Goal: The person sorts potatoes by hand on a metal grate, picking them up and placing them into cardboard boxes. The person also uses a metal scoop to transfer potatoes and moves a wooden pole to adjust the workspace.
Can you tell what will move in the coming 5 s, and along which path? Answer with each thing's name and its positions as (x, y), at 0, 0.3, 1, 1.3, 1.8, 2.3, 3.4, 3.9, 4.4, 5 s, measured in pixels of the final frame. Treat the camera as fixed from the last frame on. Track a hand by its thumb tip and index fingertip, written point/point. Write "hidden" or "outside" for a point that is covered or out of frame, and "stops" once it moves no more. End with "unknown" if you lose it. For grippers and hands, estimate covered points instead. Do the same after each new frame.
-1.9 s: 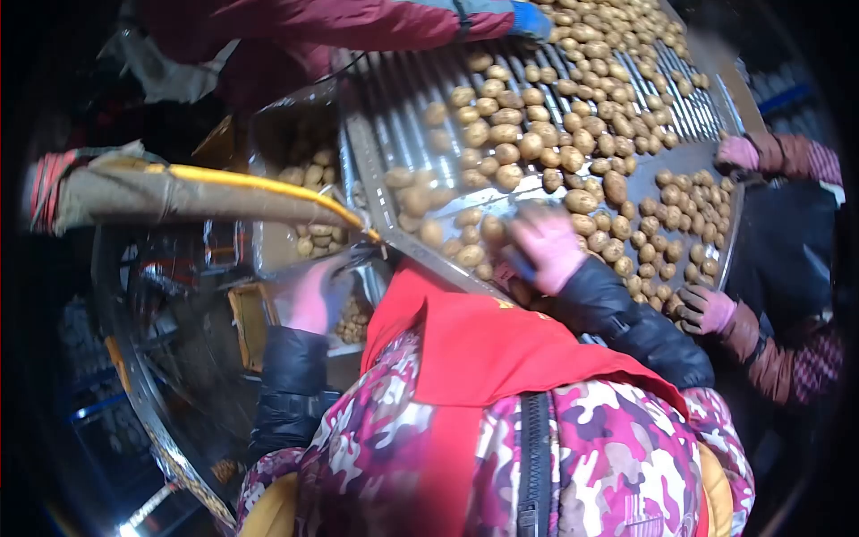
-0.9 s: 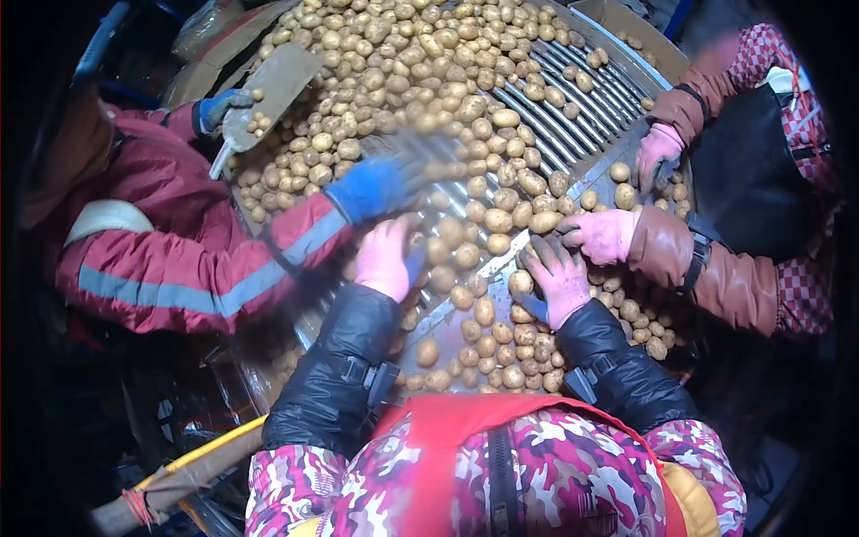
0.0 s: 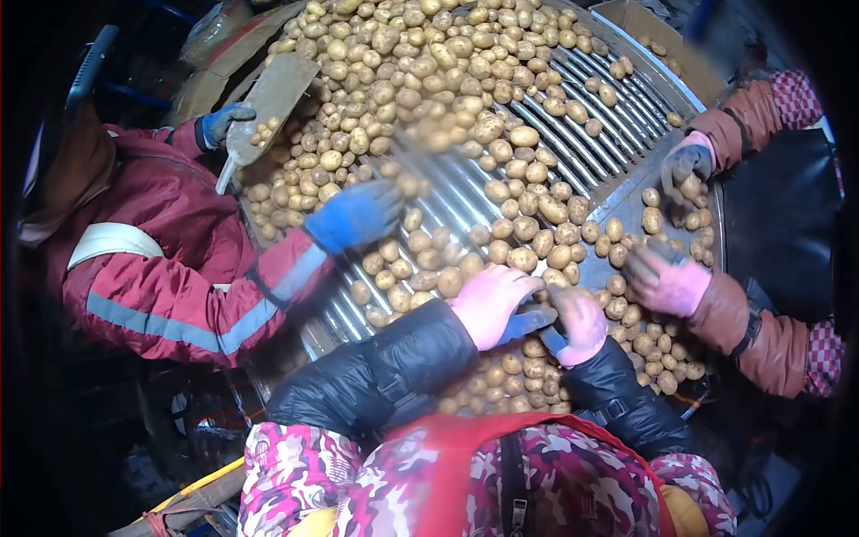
handful of small potatoes: hidden hidden hidden hidden hidden hidden hidden hidden (519, 292) (503, 312)
left hand: (538, 300)/(529, 276) (452, 149)/(439, 131) (500, 135)/(502, 117) (511, 120)/(517, 115) (475, 193)/(488, 179) (533, 269)/(547, 244) (535, 206)/(531, 190) (542, 213)/(548, 199) (519, 308)/(523, 265) (382, 244)/(373, 218)
right hand: (544, 323)/(554, 290) (561, 308)/(565, 291) (561, 309)/(565, 289) (567, 318)/(563, 288) (563, 313)/(564, 286) (563, 314)/(562, 287) (548, 330)/(546, 306) (546, 325)/(536, 302) (520, 293)/(497, 276) (506, 289)/(480, 293)

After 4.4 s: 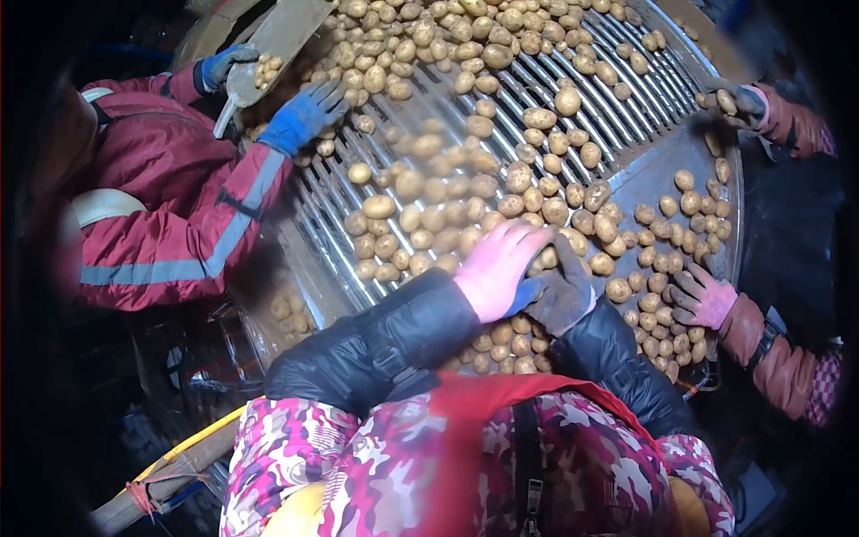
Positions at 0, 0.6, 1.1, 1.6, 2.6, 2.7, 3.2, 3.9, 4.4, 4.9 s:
handful of small potatoes: (544, 259) (524, 278) (539, 242) (541, 231) (531, 246) (529, 248) (525, 247) (535, 231) (533, 241) (519, 252)
left hand: (541, 277)/(552, 230) (395, 192)/(387, 164) (483, 217)/(479, 183) (485, 147)/(479, 132) (388, 121)/(390, 114) (388, 118)/(386, 118) (454, 142)/(439, 124) (524, 180)/(514, 170) (454, 186)/(462, 174) (488, 244)/(478, 215)
right hand: (546, 261)/(520, 238) (529, 254)/(499, 255) (505, 268)/(498, 232) (543, 222)/(515, 208) (544, 220)/(504, 221) (545, 225)/(505, 226) (547, 226)/(506, 225) (548, 214)/(517, 204) (557, 210)/(520, 206) (550, 220)/(508, 218)

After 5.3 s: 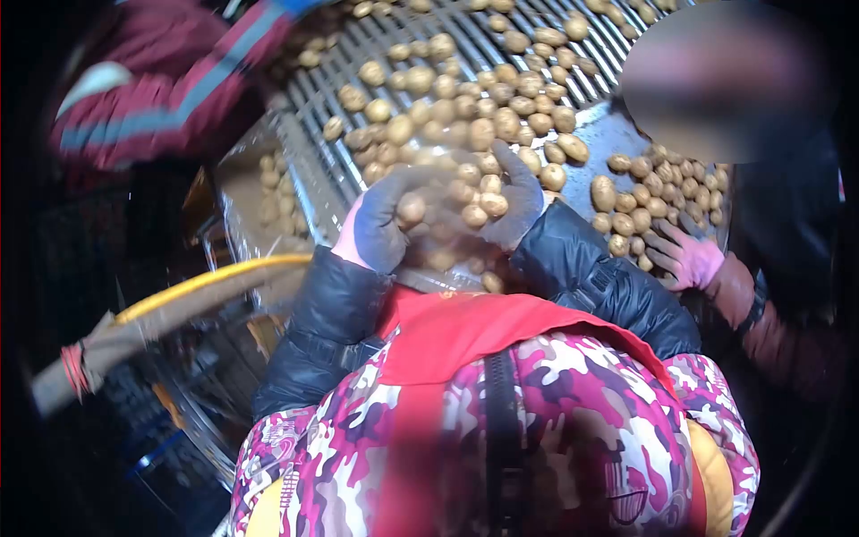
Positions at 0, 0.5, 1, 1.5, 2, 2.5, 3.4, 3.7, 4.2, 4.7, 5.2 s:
handful of small potatoes: (476, 193) (389, 286) (305, 346) hidden hidden hidden hidden hidden hidden hidden hidden
round brown potato: (411, 209) (355, 355) (291, 374) (188, 435) hidden hidden hidden hidden hidden hidden hidden
left hand: (409, 177)/(434, 169) (340, 343)/(344, 326) (298, 367)/(277, 368) (186, 426)/(174, 433) (220, 293)/(216, 290) (362, 270)/(359, 239) (466, 208)/(464, 164) (399, 138)/(372, 108) (377, 83)/(378, 60) (423, 133)/(410, 114) (400, 77)/(394, 57)
right hand: (504, 141)/(459, 156) (375, 243)/(364, 271) (311, 324)/(315, 318) (408, 267)/(404, 271) (518, 223)/(512, 219) (476, 282)/(474, 252) (587, 159)/(600, 128) (467, 105)/(470, 65) (531, 201)/(532, 151) (482, 53)/(478, 39) (500, 80)/(506, 75)

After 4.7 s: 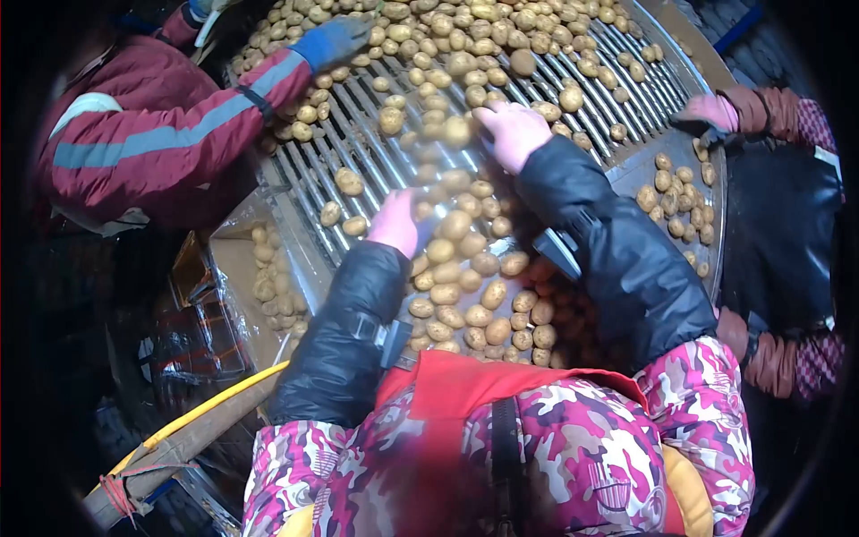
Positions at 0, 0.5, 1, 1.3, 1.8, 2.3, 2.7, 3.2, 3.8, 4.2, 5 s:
few brown potatoes: hidden hidden hidden hidden hidden hidden (471, 303) (409, 288) (393, 331) (387, 348) hidden
left hand: (434, 216)/(421, 195) (410, 157)/(404, 134) (427, 159)/(422, 145) (457, 255)/(456, 219) (605, 361)/(618, 344) (575, 326)/(590, 311) (475, 293)/(490, 261) (360, 268)/(408, 241) (415, 319)/(421, 297) (358, 341)/(370, 321) (200, 323)/(190, 322)
right hand: (490, 135)/(485, 119) (506, 161)/(511, 155) (547, 186)/(537, 158) (493, 254)/(486, 240) (560, 299)/(573, 274) (562, 303)/(573, 285) (517, 305)/(521, 278) (488, 300)/(487, 272) (423, 348)/(390, 335) (488, 284)/(472, 257) (483, 315)/(471, 288)

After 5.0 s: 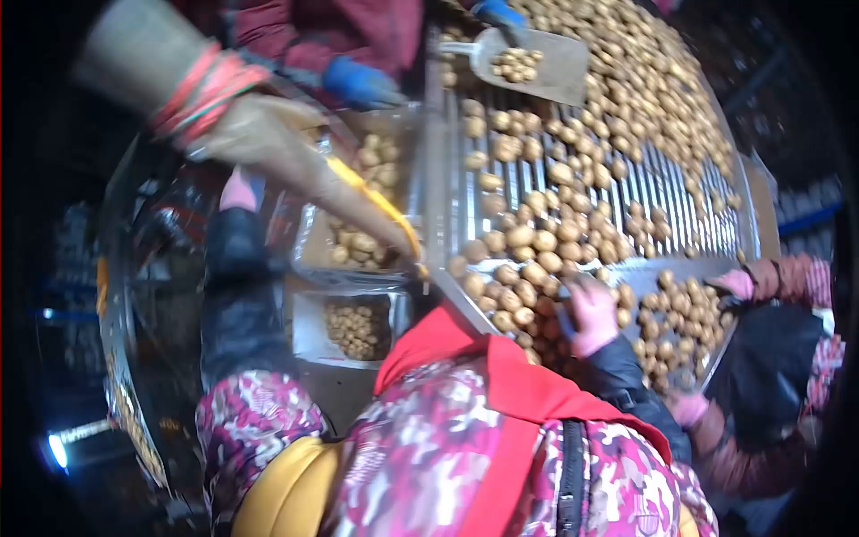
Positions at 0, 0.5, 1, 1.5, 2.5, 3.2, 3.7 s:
left hand: (261, 169)/(249, 163) (346, 292)/(337, 281) (354, 338)/(350, 327) (337, 395)/(335, 386) (388, 393)/(380, 373) (465, 287)/(479, 292) (491, 294)/(501, 292)
right hand: (562, 312)/(566, 283) (542, 305)/(528, 264) (578, 243)/(596, 212) (509, 165)/(502, 146) (539, 187)/(547, 181) (520, 317)/(523, 284) (559, 317)/(573, 286)

